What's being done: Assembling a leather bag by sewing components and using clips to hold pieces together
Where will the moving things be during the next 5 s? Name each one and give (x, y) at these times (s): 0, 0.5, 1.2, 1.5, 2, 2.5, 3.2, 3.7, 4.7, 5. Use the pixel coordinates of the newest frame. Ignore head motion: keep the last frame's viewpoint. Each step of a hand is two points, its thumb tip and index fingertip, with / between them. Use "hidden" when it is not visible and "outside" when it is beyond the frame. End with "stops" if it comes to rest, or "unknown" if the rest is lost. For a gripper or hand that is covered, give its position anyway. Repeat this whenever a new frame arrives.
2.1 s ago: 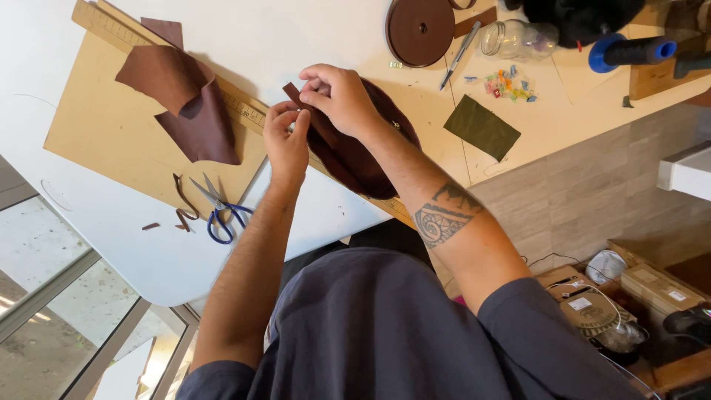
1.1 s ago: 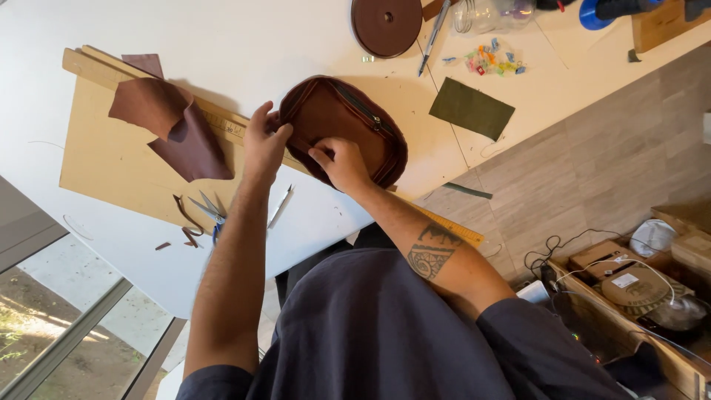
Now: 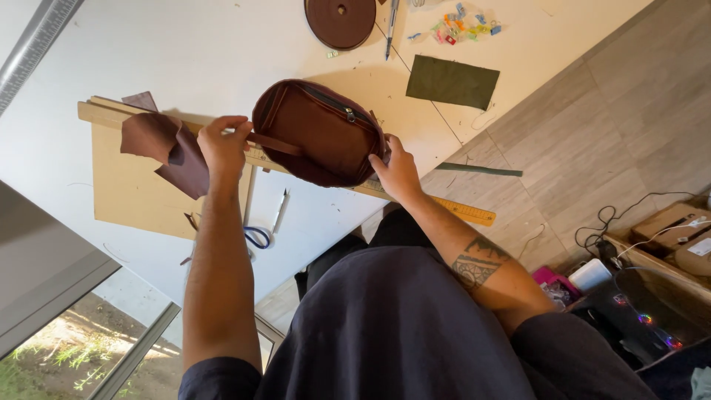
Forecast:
brown and green leather bag: (320, 132) (318, 132) (316, 131) (310, 129) (275, 159) (259, 197) (253, 212) (264, 188) (211, 286) (219, 378)
narrow brown leather strap: (274, 143) (274, 139) (275, 141) (262, 147) (234, 178) (235, 197) (240, 197) (242, 194) (226, 292) (243, 375)
left hand: (248, 124)/(245, 119) (245, 134)/(243, 124) (253, 125)/(242, 113) (234, 132)/(219, 122) (190, 173)/(167, 178) (190, 194)/(178, 199) (197, 196)/(188, 200) (198, 192)/(186, 198) (200, 301)/(192, 310) (227, 390)/(225, 398)
right hand: (372, 155)/(384, 138) (374, 157)/(382, 137) (376, 149)/(380, 133) (383, 143)/(382, 116) (391, 127)/(387, 95) (378, 155)/(372, 129) (360, 172)/(352, 144) (371, 132)/(373, 110) (275, 184)/(263, 170) (246, 259)/(230, 254)

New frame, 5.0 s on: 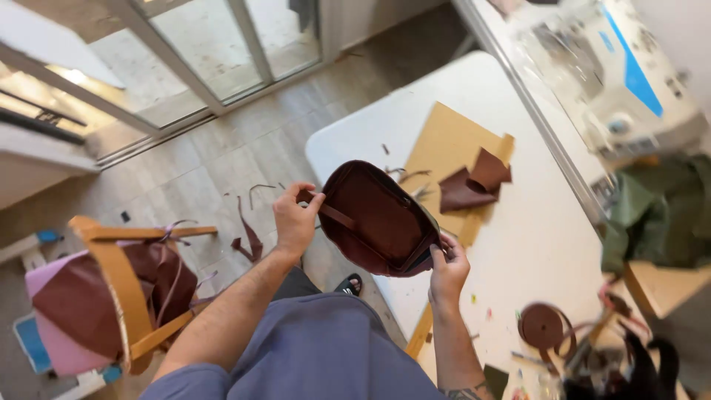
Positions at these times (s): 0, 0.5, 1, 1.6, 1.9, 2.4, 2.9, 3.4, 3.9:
brown and green leather bag: (378, 218) (218, 185) (115, 147) outside outside outside outside outside outside
narrow brown leather strap: (337, 217) (178, 209) (88, 187) outside outside outside outside outside outside
left hand: (322, 194)/(313, 190) (141, 203)/(127, 205) (48, 194)/(36, 201) outside outside outside outside outside outside
right hand: (433, 245)/(438, 234) (281, 167)/(282, 153) (173, 104)/(165, 91) outside outside outside outside outside outside

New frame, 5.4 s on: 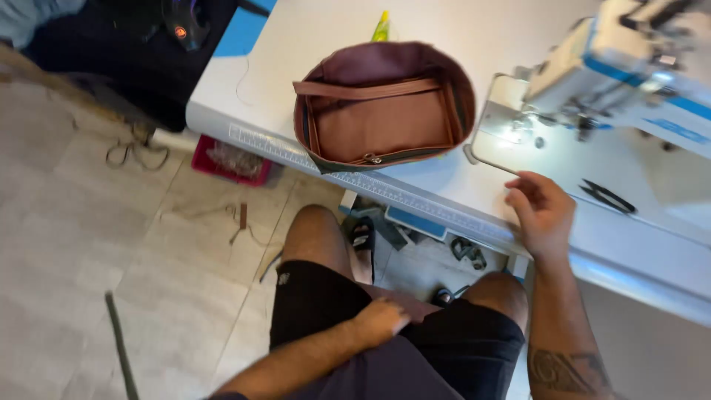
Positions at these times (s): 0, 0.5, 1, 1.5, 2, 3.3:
brown and green leather bag: (384, 107) (384, 107) (384, 107) (384, 107) (365, 111) (342, 93)
narrow brown leather strap: (364, 90) (364, 90) (364, 90) (364, 90) (364, 90) (374, 20)
left hand: (403, 328)/(409, 324) (390, 348)/(394, 321) (406, 278)/(406, 282) (432, 254)/(426, 253) (354, 181)/(364, 155) (426, 66)/(405, 0)
right hand: (511, 192)/(516, 175) (504, 206)/(504, 198) (504, 211)/(508, 203) (497, 216)/(500, 202) (487, 206)/(497, 199) (508, 184)/(511, 177)

